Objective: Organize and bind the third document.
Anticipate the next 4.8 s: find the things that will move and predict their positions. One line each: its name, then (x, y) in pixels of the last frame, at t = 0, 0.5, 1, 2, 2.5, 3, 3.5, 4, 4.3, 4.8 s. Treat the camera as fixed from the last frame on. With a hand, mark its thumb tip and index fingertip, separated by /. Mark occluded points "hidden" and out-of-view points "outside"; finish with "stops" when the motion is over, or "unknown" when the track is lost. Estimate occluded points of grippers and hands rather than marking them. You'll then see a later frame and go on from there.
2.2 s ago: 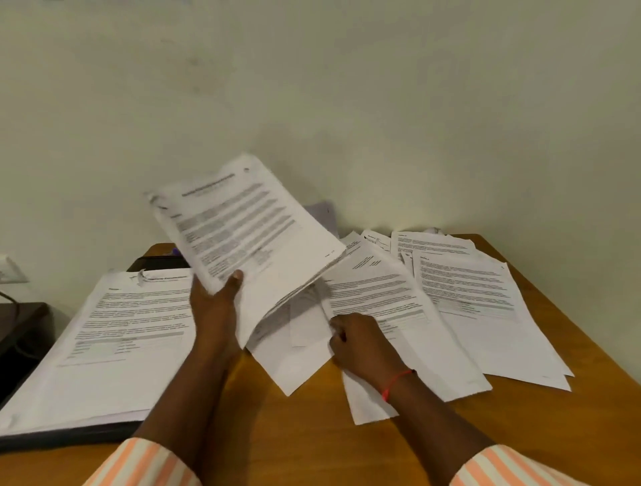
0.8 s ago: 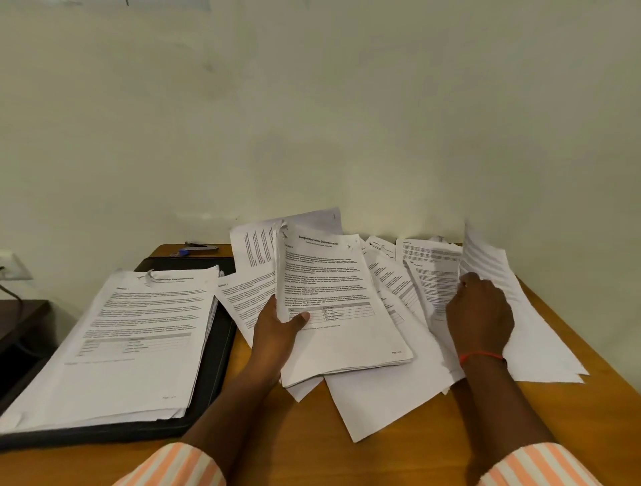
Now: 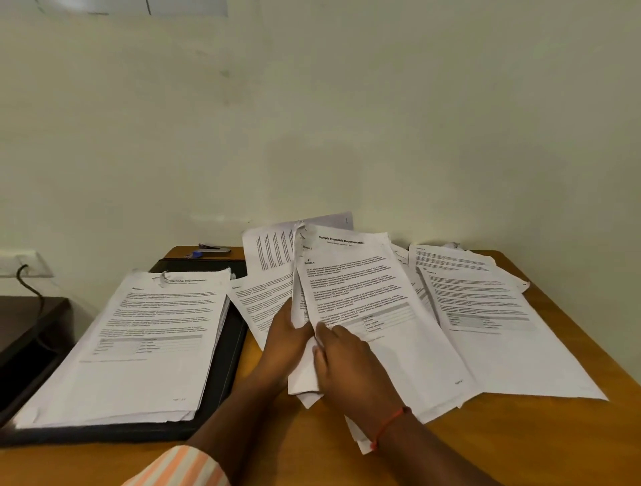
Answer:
thick stack of printed pages: (303, 341) (297, 334) (302, 265) (343, 269) (351, 353) (348, 357) (344, 370) (338, 343) (328, 339) (345, 375)
printed sheet: (381, 321) (367, 323) (424, 290) hidden hidden hidden hidden hidden hidden hidden
left hand: (324, 315)/(315, 294) (314, 307)/(302, 285) (278, 290)/(275, 272) (305, 288)/(275, 249) (283, 302)/(278, 288) (270, 329)/(267, 309) (265, 369)/(250, 344) (279, 394)/(265, 366) (285, 407)/(268, 375) (277, 372)/(266, 344)
right hand: (313, 342)/(314, 314) (405, 312)/(417, 318) (481, 301)/(475, 299) (393, 286)/(395, 272) (396, 331)/(403, 301) (395, 352)/(400, 325) (386, 391)/(397, 367) (368, 419)/(382, 390) (365, 423)/(378, 391) (425, 258)/(417, 251)

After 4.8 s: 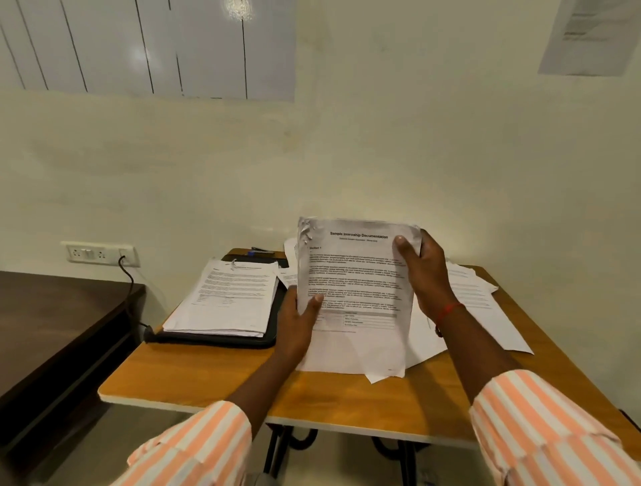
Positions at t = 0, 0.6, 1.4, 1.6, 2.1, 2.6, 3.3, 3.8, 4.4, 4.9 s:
thick stack of printed pages: (358, 296) (356, 297) (354, 295) (355, 292) (358, 289) (358, 288) (333, 314) (318, 321) (265, 317) (271, 315)
left hand: (322, 294)/(315, 283) (306, 222)/(311, 238) (317, 227)/(308, 231) (321, 267)/(308, 262) (332, 326)/(319, 306) (327, 348)/(310, 313) (298, 273)/(304, 273) (280, 282)/(283, 279) (239, 275)/(237, 271) (240, 284)/(236, 283)
right hand: (398, 233)/(397, 233) (403, 232)/(403, 246) (388, 258)/(393, 247) (384, 285)/(388, 274) (374, 351)/(378, 327) (386, 348)/(389, 325) (369, 349)/(365, 321) (348, 310)/(342, 295) (312, 258)/(304, 261) (263, 256)/(262, 253)

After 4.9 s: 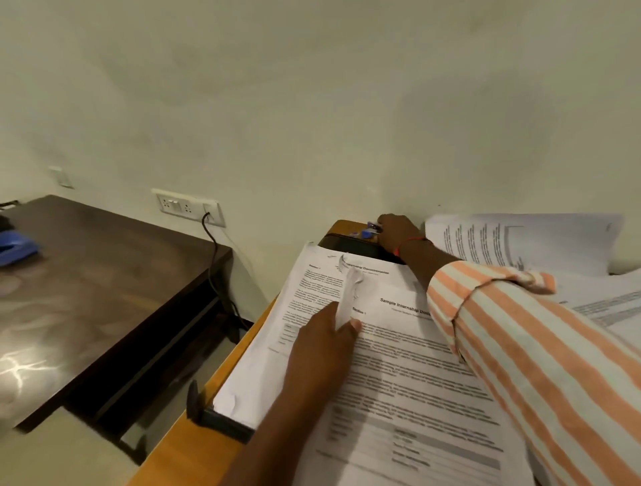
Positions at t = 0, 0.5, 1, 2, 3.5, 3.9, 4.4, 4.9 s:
thick stack of printed pages: (411, 391) (404, 400) (408, 402) (410, 408) (405, 410) (397, 380) (353, 324) (348, 330)
small blue stapler: (372, 230) (385, 238) (368, 272) (373, 275) (387, 234) stops
left hand: (354, 312)/(344, 299) (351, 307)/(336, 289) (350, 305)/(328, 285) (355, 307)/(335, 288) (355, 312)/(342, 301) (343, 305)/(344, 301) (296, 312)/(283, 314) (282, 320)/(270, 321)
right hand: (382, 238)/(381, 232) (389, 242)/(383, 238) (383, 265)/(367, 256) (362, 298)/(378, 274) (424, 234)/(418, 225) (491, 355)/(509, 355) (430, 337)/(429, 350) (415, 360)/(412, 342)

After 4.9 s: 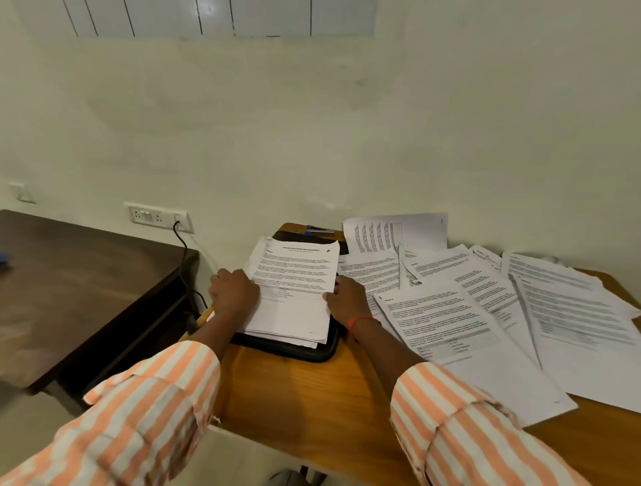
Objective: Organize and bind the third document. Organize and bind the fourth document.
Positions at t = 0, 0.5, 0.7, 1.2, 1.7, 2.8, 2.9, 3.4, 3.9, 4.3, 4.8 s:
printed sheet: (586, 341) (586, 341) (586, 341) (586, 341) (586, 341) (474, 357) (473, 361) (461, 361) (456, 360) (448, 354) (456, 365)
printed sheet: (466, 346) (466, 346) (466, 346) (465, 355) (469, 340) (486, 282) (480, 280) (454, 275) (435, 272) (419, 271) (400, 272)
left hand: (247, 281)/(238, 284) (246, 276)/(240, 284) (272, 267)/(262, 260) (426, 310)/(413, 290) (424, 300)/(405, 278) (431, 305)/(417, 286) (423, 308)/(415, 283) (417, 305)/(411, 282) (408, 304)/(414, 287) (428, 301)/(415, 288) (427, 310)/(415, 298)
right hand: (327, 295)/(327, 287) (334, 292)/(330, 289) (368, 287)/(366, 276) (463, 319)/(495, 317) (489, 308)/(503, 322) (450, 324)/(439, 318) (492, 312)/(488, 311) (483, 310)/(498, 326) (493, 305)/(508, 312) (494, 319)/(493, 314) (518, 323)/(535, 325)

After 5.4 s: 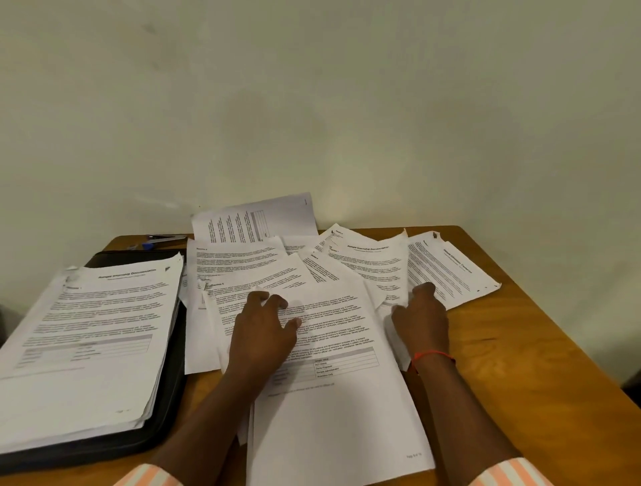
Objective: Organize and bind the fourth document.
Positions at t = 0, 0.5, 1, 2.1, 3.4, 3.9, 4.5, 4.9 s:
printed pages with title sheet: (373, 271) (411, 228) (303, 317) (304, 332) (241, 265) (288, 304) (296, 312) (295, 316)
printed sheet: hidden hidden (382, 259) (441, 221) (362, 267) (339, 380) (324, 397) (322, 390)
printed title sheet with worn corners: (449, 269) (449, 269) (449, 269) (449, 269) (449, 269) (449, 269) (449, 269) (418, 268)
printed sheet: (333, 376) (335, 434) stops
left hand: (298, 318)/(285, 305) (293, 294)/(284, 292) (265, 295)/(252, 269) (266, 304)/(261, 280) (197, 267)/(173, 251) (248, 279)/(223, 268) (263, 294)/(252, 271) (260, 300)/(252, 275)
right hand: (395, 305)/(412, 295) (449, 266)/(445, 264) (375, 282)/(366, 289) (480, 263)/(493, 256) (397, 273)/(398, 264) (362, 275)/(359, 271) (386, 278)/(385, 277) (408, 299)/(443, 279)

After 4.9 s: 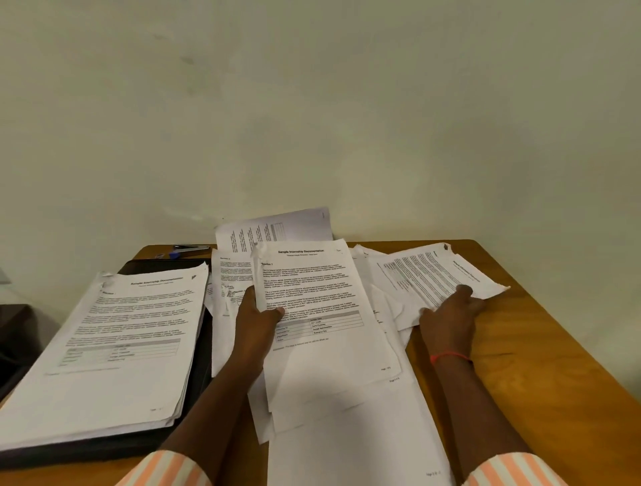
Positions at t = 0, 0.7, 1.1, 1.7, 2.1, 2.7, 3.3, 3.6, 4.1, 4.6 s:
printed pages with title sheet: (320, 323) (318, 321) (282, 339) (309, 320) (252, 282) (240, 266) (241, 264) (280, 281) (351, 276) (352, 264)
printed title sheet with worn corners: (436, 281) (434, 246) (336, 304) (416, 292) stops
printed sheet: (356, 446) (356, 446) (356, 446) (356, 446) (356, 446) (337, 387) (384, 376) (370, 414) stops
left hand: (281, 308)/(273, 284) (282, 310)/(275, 287) (288, 306)/(276, 282) (267, 308)/(261, 282) (219, 301)/(202, 281) (220, 300)/(213, 286) (223, 301)/(215, 285) (250, 294)/(233, 271) (302, 277)/(285, 252) (312, 299)/(296, 277)
right hand: (424, 311)/(459, 292) (472, 280)/(473, 273) (397, 288)/(393, 280) (475, 297)/(477, 290) (358, 318)/(395, 334) (358, 362)/(384, 332) (413, 321)/(425, 310) (392, 270)/(381, 278) (390, 285)/(401, 263) (373, 293)/(379, 277)

